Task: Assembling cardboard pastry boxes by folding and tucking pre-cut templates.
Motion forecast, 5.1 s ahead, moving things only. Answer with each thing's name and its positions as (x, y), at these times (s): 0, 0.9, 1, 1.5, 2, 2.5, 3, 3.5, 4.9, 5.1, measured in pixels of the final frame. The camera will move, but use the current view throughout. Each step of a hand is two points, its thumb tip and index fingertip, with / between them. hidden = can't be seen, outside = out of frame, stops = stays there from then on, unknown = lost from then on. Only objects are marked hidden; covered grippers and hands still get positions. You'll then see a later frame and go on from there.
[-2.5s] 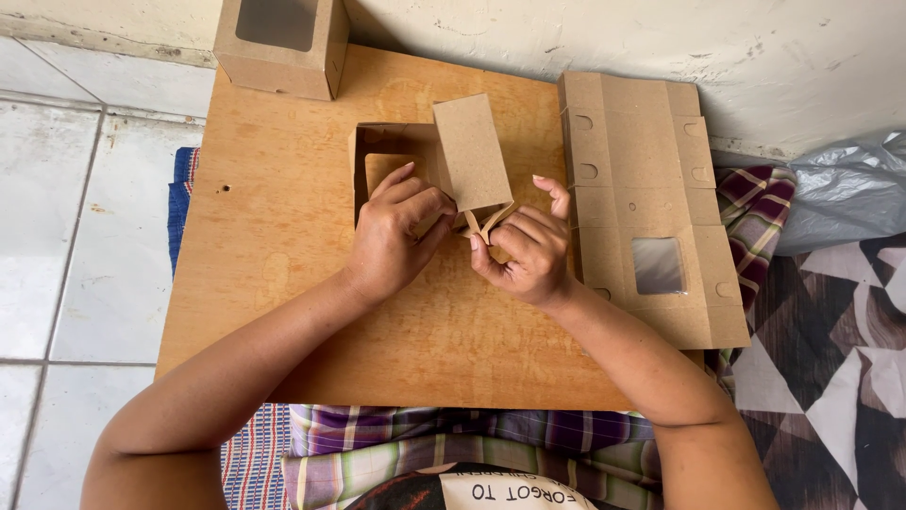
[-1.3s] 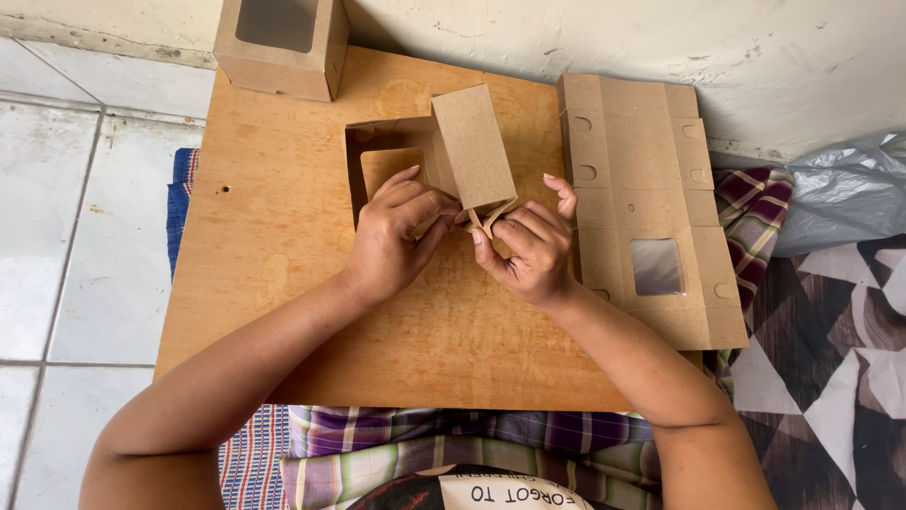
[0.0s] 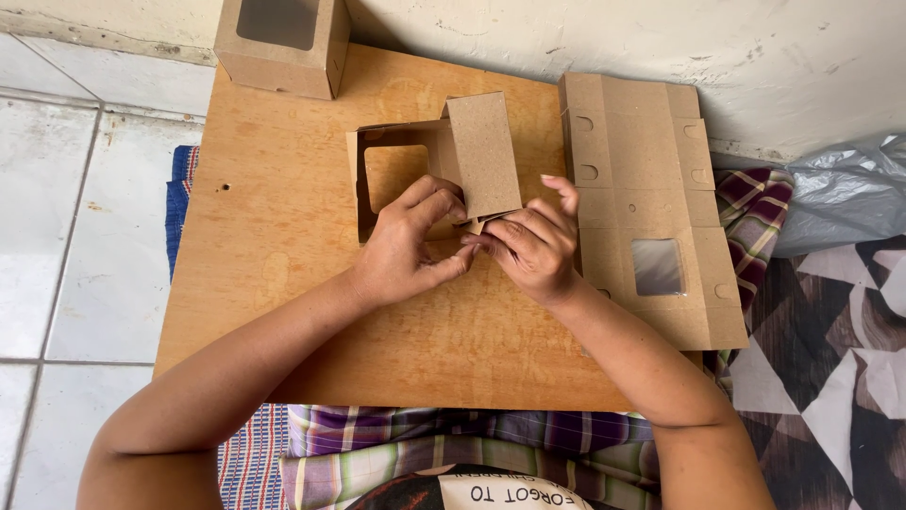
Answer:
brown cardboard pastry box with window: (439, 166) (439, 174) (439, 174) (432, 173) (471, 150) (460, 151) (466, 178) (476, 175) (480, 160) (477, 162)
left hand: (470, 242)/(459, 220) (463, 228)/(460, 223) (464, 225)/(462, 222) (464, 220)/(459, 224) (471, 249)/(480, 246) (447, 214)/(442, 204) (431, 179)/(393, 120) (421, 164)/(428, 130) (411, 164)/(429, 118) (407, 161)/(420, 117)
right hand: (472, 234)/(487, 230) (462, 219)/(508, 153) (456, 225)/(500, 151) (526, 207)/(541, 125) (548, 164)/(535, 139) (519, 196)/(510, 135) (564, 152)/(516, 144) (542, 164)/(519, 142) (536, 189)/(543, 142) (530, 191)/(537, 138)

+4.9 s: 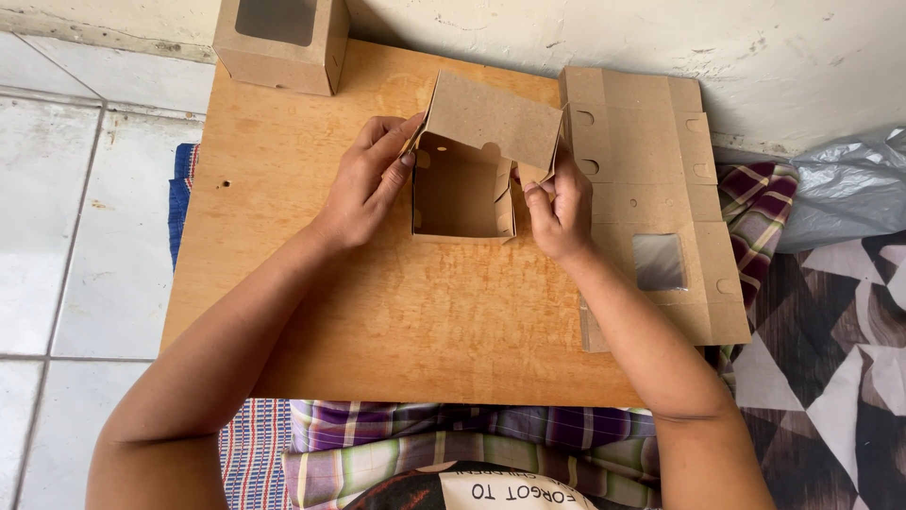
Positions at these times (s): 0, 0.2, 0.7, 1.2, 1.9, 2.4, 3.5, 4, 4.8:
brown cardboard pastry box with window: (480, 154) (477, 156) (473, 174) (469, 178) (465, 180) (471, 171) (473, 186) stops
left hand: (410, 158)/(428, 112) (406, 156)/(420, 111) (419, 168)/(423, 127) (412, 175)/(408, 140) (411, 177)/(411, 150) (413, 166)/(420, 135) (392, 181)/(426, 130) (393, 181)/(423, 141) (437, 192)/(425, 149)
right hand: (536, 184)/(544, 136) (530, 186)/(538, 133) (536, 192)/(526, 148) (539, 194)/(518, 172) (527, 195)/(531, 148) (529, 181)/(522, 171) (499, 185)/(519, 149) (499, 188)/(513, 157) (538, 168)/(512, 128)

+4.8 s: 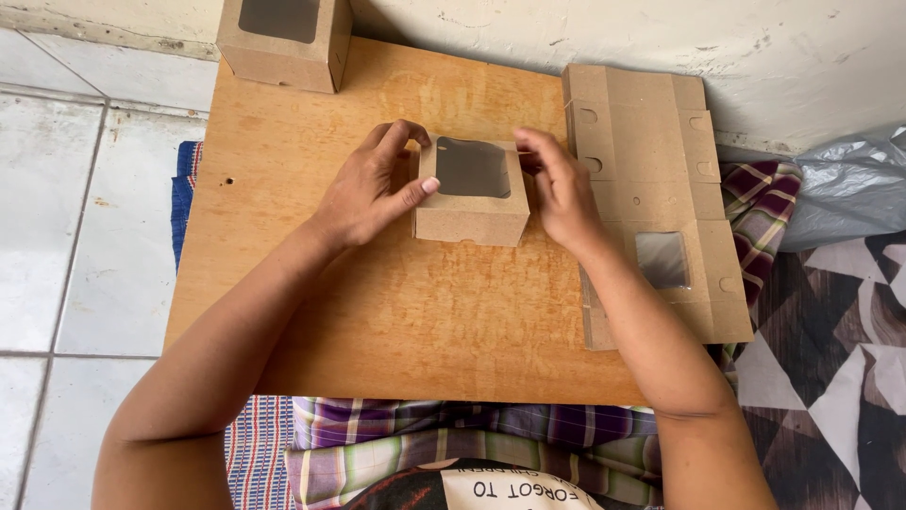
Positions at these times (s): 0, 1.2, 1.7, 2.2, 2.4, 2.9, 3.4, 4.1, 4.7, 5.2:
brown cardboard pastry box with window: (471, 188) (456, 183) (480, 193) (477, 202) (477, 202) (476, 202) (478, 199) (489, 206) (485, 202) (469, 183)
left hand: (438, 188)/(427, 145) (457, 207)/(383, 84) (475, 248)/(444, 130) (470, 246)/(444, 165) (471, 248)/(444, 167) (467, 245)/(444, 162) (470, 244)/(448, 164) (469, 245)/(459, 162) (470, 244)/(456, 160) (423, 190)/(422, 103)
right hand: (539, 165)/(514, 124) (478, 244)/(523, 130) (489, 241)/(529, 131) (478, 252)/(509, 160) (480, 249)/(511, 166) (476, 240)/(507, 166) (482, 236)/(511, 165) (483, 239)/(523, 152) (486, 237)/(519, 155) (468, 252)/(506, 132)

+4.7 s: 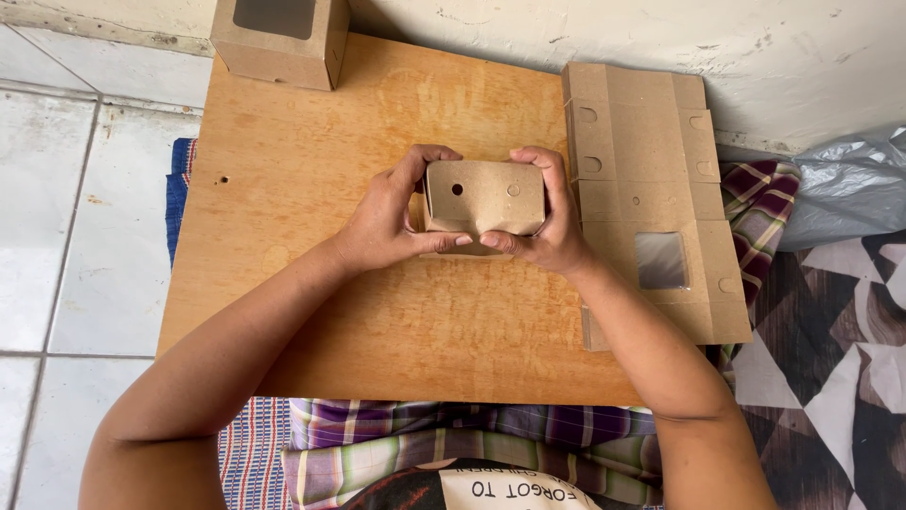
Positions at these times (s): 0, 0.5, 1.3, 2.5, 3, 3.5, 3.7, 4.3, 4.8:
brown cardboard pastry box with window: (483, 201) (467, 182) (480, 172) (489, 211) (490, 191) (485, 183) (487, 188) (487, 199) (481, 207)
left hand: (467, 243)/(453, 159) (421, 189)/(420, 101) (465, 240)/(387, 96) (454, 229)/(458, 142) (446, 202)/(439, 122) (446, 199)/(423, 120) (452, 215)/(435, 127) (454, 210)/(426, 113) (445, 210)/(448, 207)
right hand: (483, 236)/(517, 154) (465, 251)/(503, 131) (501, 252)/(517, 134) (588, 170)/(535, 139) (596, 128)/(544, 118) (497, 214)/(495, 187) (476, 209)/(482, 195) (479, 198)/(482, 201) (471, 203)/(478, 206)

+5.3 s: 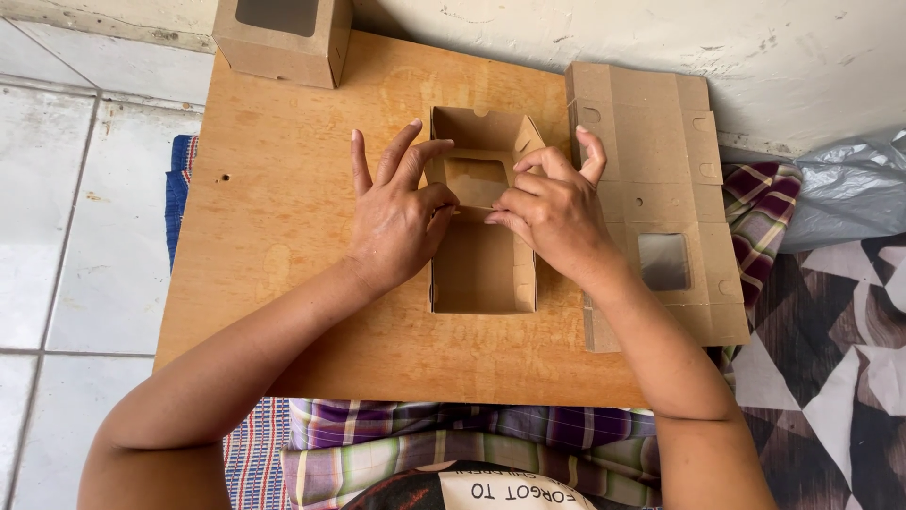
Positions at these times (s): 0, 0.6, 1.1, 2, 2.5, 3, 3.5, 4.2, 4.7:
brown cardboard pastry box with window: (481, 208) (481, 200) (482, 195) (493, 164) (486, 168) (483, 168) (475, 192) (475, 196) (478, 202)
left hand: (448, 209)/(443, 207) (463, 177)/(421, 98) (417, 146)/(408, 112) (420, 188)/(424, 102) (400, 172)/(434, 100) (394, 168)/(432, 108) (396, 176)/(437, 134) (402, 169)/(437, 140) (398, 187)/(442, 137)
right hand: (485, 209)/(502, 205) (543, 143)/(546, 127) (549, 136)/(535, 131) (566, 174)/(583, 87) (549, 186)/(556, 122) (528, 175)/(547, 120) (513, 179)/(528, 128) (502, 183)/(521, 127) (504, 180)/(509, 156)

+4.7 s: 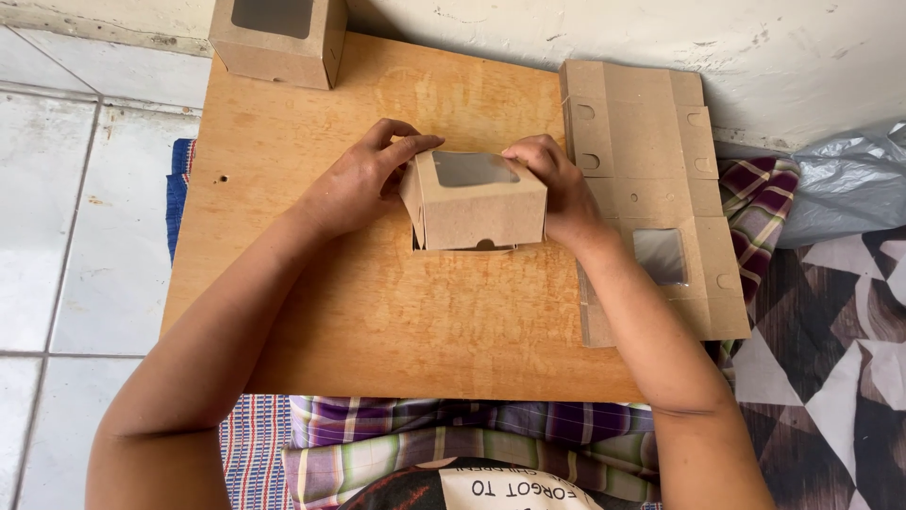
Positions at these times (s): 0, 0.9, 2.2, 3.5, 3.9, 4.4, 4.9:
brown cardboard pastry box with window: (474, 200) (477, 201) (492, 145) (485, 150) (468, 155) (488, 184) (478, 202)
left hand: (394, 186)/(437, 136) (462, 233)/(486, 191) (457, 196)/(472, 160) (462, 211)/(474, 180) (451, 200)/(389, 109) (442, 229)/(440, 118) (469, 255)/(453, 163)
right hand: (500, 178)/(505, 154) (521, 195)/(499, 135) (471, 216)/(537, 114) (471, 211)/(518, 146) (446, 228)/(438, 201) (487, 221)/(564, 106) (473, 252)/(511, 155)

